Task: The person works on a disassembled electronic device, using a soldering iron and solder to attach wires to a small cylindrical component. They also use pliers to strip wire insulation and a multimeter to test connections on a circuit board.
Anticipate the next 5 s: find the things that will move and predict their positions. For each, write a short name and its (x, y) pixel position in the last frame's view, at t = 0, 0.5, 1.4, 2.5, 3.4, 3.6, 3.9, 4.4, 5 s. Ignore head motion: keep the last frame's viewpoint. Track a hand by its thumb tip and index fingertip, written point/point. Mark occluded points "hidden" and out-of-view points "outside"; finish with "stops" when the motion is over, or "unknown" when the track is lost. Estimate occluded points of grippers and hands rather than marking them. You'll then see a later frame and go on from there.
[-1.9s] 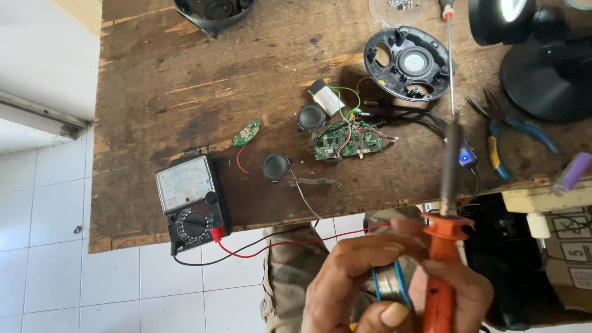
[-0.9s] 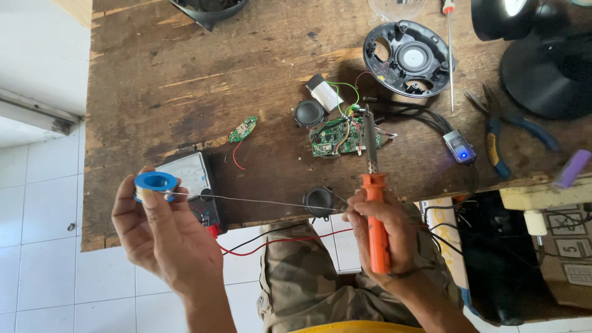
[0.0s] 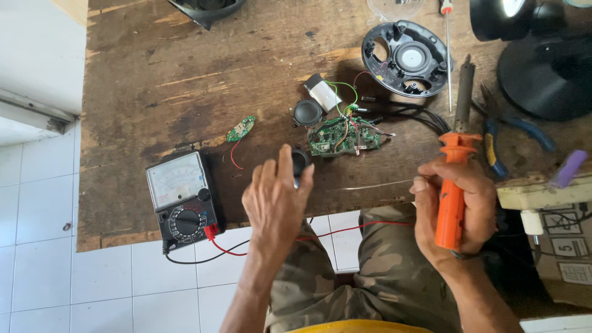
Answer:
orange-handled soldering iron: (457, 157) (496, 180) (430, 192) (412, 211) (406, 206) (401, 217) (392, 226) (386, 217) (386, 215)
blue spool of solder wire: (277, 199) (253, 178) (240, 186) stops
small round black speaker: (298, 162) (263, 136) stops
left hand: (311, 167)/(285, 147) (267, 169)/(251, 158) (362, 227)/(352, 234) (339, 156)/(341, 157) (343, 165)/(342, 165) (341, 170)/(340, 172) (338, 173)/(339, 176) stops
right hand: (424, 179)/(428, 173) (464, 217)/(490, 192) (413, 229)/(421, 212) (411, 233)/(425, 212) (390, 240)/(398, 215) (393, 252)/(393, 229) (391, 252)/(402, 232) (385, 243)/(393, 223) (385, 240)/(392, 220)

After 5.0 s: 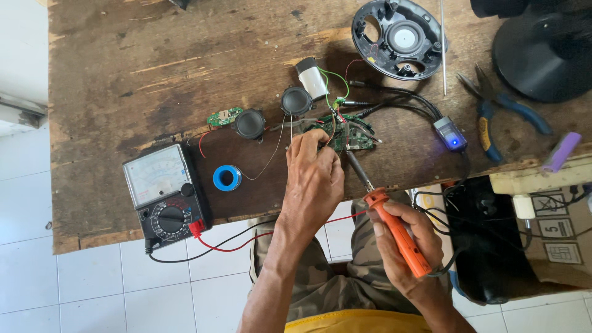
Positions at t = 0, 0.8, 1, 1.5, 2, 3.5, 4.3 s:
orange-handled soldering iron: (380, 203) (382, 203) (382, 202) (382, 201) (382, 201) (398, 218) (383, 210)
left hand: (330, 160)/(328, 167) (333, 160)/(332, 163) (334, 159)/(332, 163) (336, 158)/(332, 163) (336, 156)/(331, 163) (316, 162)/(320, 150) (325, 151)/(335, 149)
right hand: (380, 230)/(387, 208) (383, 227)/(391, 208) (384, 227)/(391, 208) (384, 227)/(392, 205) (384, 226)/(392, 204) (396, 235)/(419, 227) (382, 228)/(388, 216)

